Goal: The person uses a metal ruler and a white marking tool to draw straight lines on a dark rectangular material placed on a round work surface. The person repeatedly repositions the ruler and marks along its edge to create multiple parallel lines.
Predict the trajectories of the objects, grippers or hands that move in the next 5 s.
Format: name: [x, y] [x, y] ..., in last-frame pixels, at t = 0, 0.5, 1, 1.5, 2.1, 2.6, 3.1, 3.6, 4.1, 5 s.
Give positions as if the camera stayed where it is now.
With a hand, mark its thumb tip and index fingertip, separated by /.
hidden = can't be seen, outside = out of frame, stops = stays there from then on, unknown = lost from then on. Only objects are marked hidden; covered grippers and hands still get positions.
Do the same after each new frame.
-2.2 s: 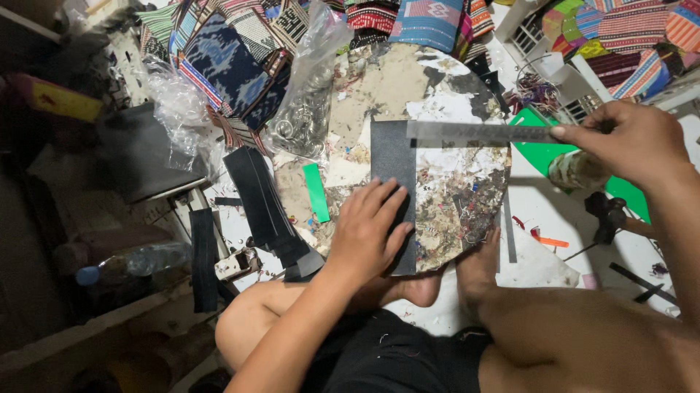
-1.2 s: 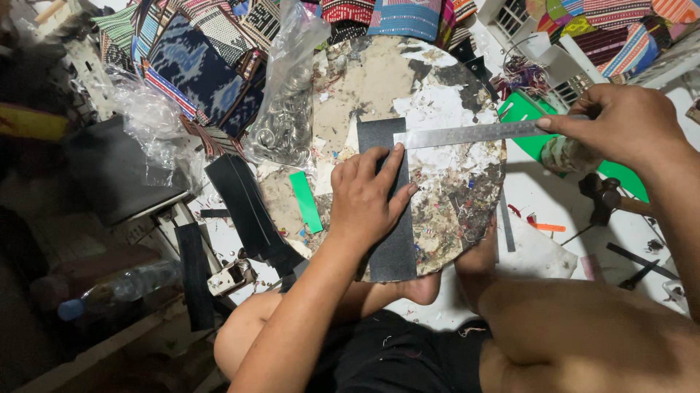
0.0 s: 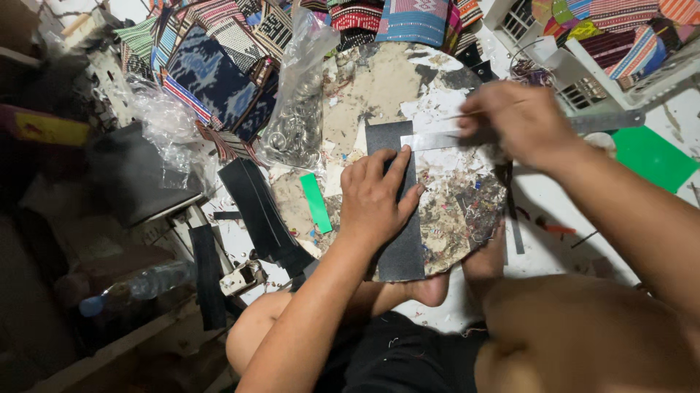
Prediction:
metal ruler: [521, 130] [517, 130] [516, 130] [521, 131] [515, 120] [527, 169] [521, 190] stops
dark rectangular strip of material: [395, 200] [395, 200] [395, 200] [395, 200] [395, 199] [385, 140] stops
thin marking pen: [487, 111] [428, 129] [426, 131] [434, 121] [502, 140] [558, 156] [546, 173] hidden hidden [438, 200]
left hand: [421, 187]/[406, 150] [419, 187]/[407, 148] [419, 187]/[405, 149] [419, 189]/[406, 150] [425, 230]/[405, 176] [403, 212]/[391, 182] [436, 266]/[415, 221] stops
right hand: [481, 93]/[464, 111] [415, 134]/[412, 129] [413, 134]/[410, 131] [418, 123]/[410, 126] [521, 117]/[546, 128] [520, 166]/[550, 166] [505, 188]/[550, 191] [508, 191]/[550, 194] [509, 186]/[546, 187] [423, 205]/[421, 200]

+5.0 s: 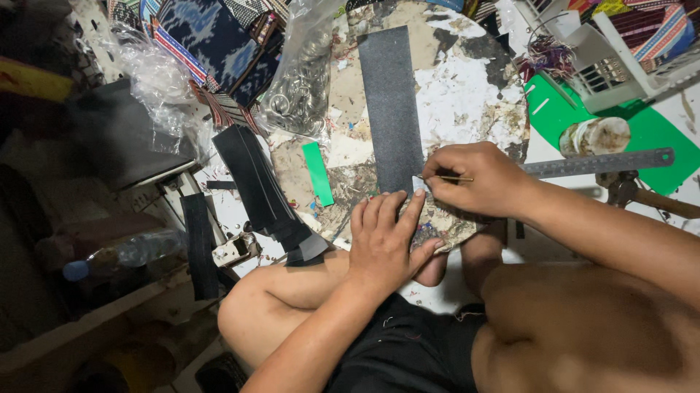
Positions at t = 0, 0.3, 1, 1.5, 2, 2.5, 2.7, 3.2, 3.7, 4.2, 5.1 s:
metal ruler: [539, 170] [538, 168] [540, 168] [541, 170] [475, 91] [418, 130] stops
dark rectangular strip of material: [393, 110] [393, 110] [393, 110] [392, 112] [410, 117] stops
left hand: [443, 242]/[423, 193] [441, 240]/[422, 193] [441, 242]/[422, 194] [416, 219]/[412, 186] [449, 197]/[426, 160] [395, 133]/[379, 94] [409, 140]/[383, 91] [412, 133]/[385, 79] [416, 140]/[385, 80] stops
right hand: [430, 181]/[428, 176] [426, 179]/[422, 178] [455, 144]/[439, 150] [576, 180]/[579, 176] [495, 167]/[501, 126] [455, 196]/[445, 155] [467, 216]/[459, 165] [464, 234]/[451, 187] [470, 230]/[461, 192] stops

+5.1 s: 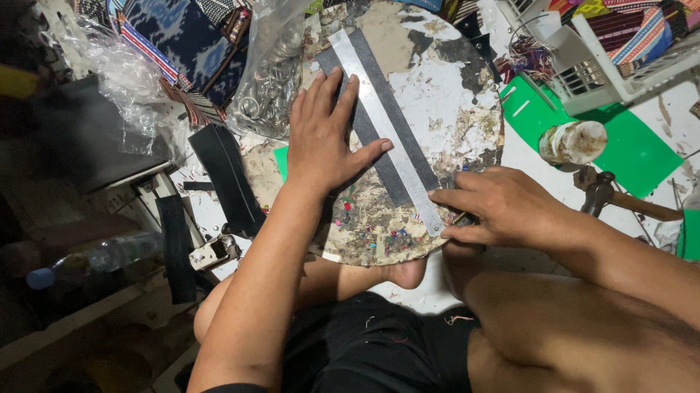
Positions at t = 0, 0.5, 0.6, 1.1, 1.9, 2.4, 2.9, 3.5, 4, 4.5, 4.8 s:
metal ruler: [386, 134] [387, 133] [386, 134] [386, 134] [388, 135] [386, 135] [388, 135] [385, 133] [386, 135] [397, 128] [417, 112]
left hand: [389, 144]/[356, 78] [389, 144]/[355, 78] [389, 144]/[355, 78] [388, 145]/[355, 78] [392, 149]/[354, 78] [393, 148]/[352, 74] [396, 155]/[351, 72] [396, 158]/[353, 78] [400, 159]/[352, 78] [399, 159]/[350, 80] [396, 163]/[358, 81]
right hand: [444, 234]/[432, 195] [441, 237]/[426, 192] [442, 236]/[425, 191] [442, 236]/[426, 191] [435, 83]/[440, 102] [369, 39]/[360, 31] [358, 35]/[355, 31] [416, 173]/[413, 165] [442, 192]/[433, 174] [434, 192]/[436, 149] [474, 150]/[472, 139]

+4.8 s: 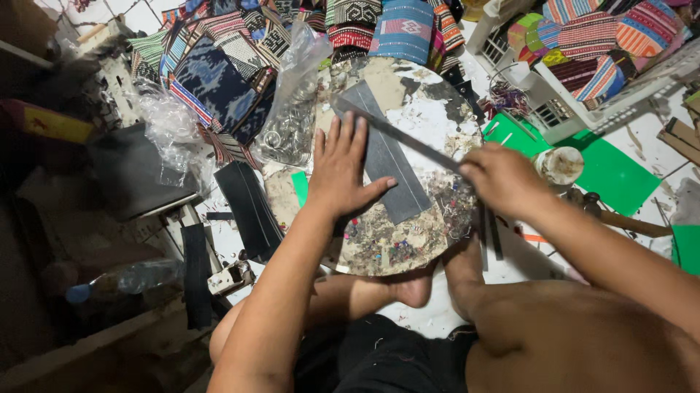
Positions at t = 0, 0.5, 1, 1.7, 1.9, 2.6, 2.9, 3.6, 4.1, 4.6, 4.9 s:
metal ruler: [413, 143] [485, 131] [491, 154] [488, 152] [488, 151] [479, 146] [479, 147] [487, 151] [488, 150] [488, 150] [479, 145]
dark rectangular strip of material: [382, 151] [376, 211] stops
thin marking pen: hidden hidden hidden hidden hidden hidden hidden hidden [525, 139] [525, 139] [528, 105]
left hand: [397, 184]/[363, 119] [388, 234]/[383, 185] [396, 206]/[384, 162] [396, 205]/[381, 160] stops
right hand: [464, 172]/[462, 164] [535, 137]/[544, 142] [525, 150]/[543, 152] [519, 146]/[540, 147] [519, 146]/[541, 148] [532, 119]/[546, 120] [502, 120]/[515, 117] [491, 150]/[521, 154] [492, 148]/[520, 153] [492, 148]/[522, 153] [521, 81]/[497, 95]

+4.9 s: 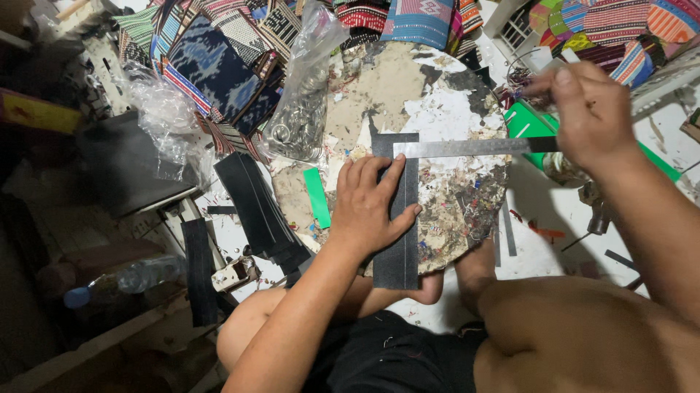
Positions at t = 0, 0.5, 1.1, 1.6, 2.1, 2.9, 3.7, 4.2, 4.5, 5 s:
metal ruler: [513, 145] [508, 144] [501, 145] [504, 144] [507, 147] [509, 182] [510, 190] stops
dark rectangular strip of material: [395, 211] [395, 211] [395, 211] [395, 211] [395, 209] [391, 135] stops
thin marking pen: [569, 100] [428, 139] [418, 137] [429, 118] hidden hidden [553, 175] [553, 174] [553, 174] [528, 148]
left hand: [418, 206]/[402, 157] [416, 209]/[403, 156] [414, 209]/[399, 156] [415, 208]/[400, 156] [413, 255]/[400, 199] [421, 260]/[407, 219] [430, 261]/[408, 209] stops
right hand: [564, 73]/[531, 88] [410, 144]/[406, 138] [404, 143]/[403, 140] [423, 117]/[409, 120] [515, 152]/[541, 153] [519, 180]/[546, 183] [516, 190]/[553, 199] [514, 189]/[554, 197] [514, 189]/[551, 199] [507, 138]/[488, 152]

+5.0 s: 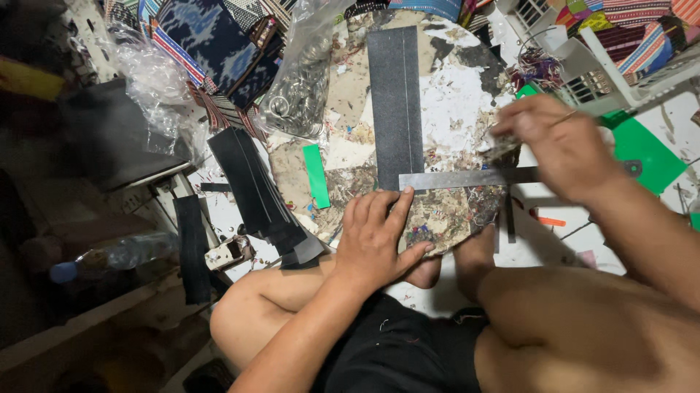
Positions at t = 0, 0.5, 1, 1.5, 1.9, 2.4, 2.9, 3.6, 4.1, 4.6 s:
metal ruler: [516, 175] [519, 173] [516, 173] [516, 174] [522, 175] [538, 123] [502, 88] [426, 126] [419, 127] [421, 131]
dark rectangular strip of material: [396, 109] [396, 109] [396, 109] [396, 109] [396, 109] [396, 109] [401, 111] [421, 107] stops
thin marking pen: [541, 131] [431, 171] [425, 174] [425, 175] hidden hidden hidden hidden hidden hidden
left hand: [433, 244]/[409, 191] [430, 248]/[410, 190] [430, 246]/[410, 191] [430, 246]/[409, 191] [432, 244]/[410, 192] [438, 241]/[403, 186] [429, 198]/[382, 154] [402, 140]/[381, 97] [406, 125]/[381, 80] [406, 124]/[381, 79]
right hand: [521, 119]/[497, 134] [417, 176]/[412, 175] [410, 178]/[408, 175] [412, 177]/[408, 174] [529, 115]/[522, 106] [591, 147]/[601, 147] [532, 161]/[540, 141] [470, 202]/[461, 155] [459, 203]/[450, 158] [476, 215]/[463, 163]

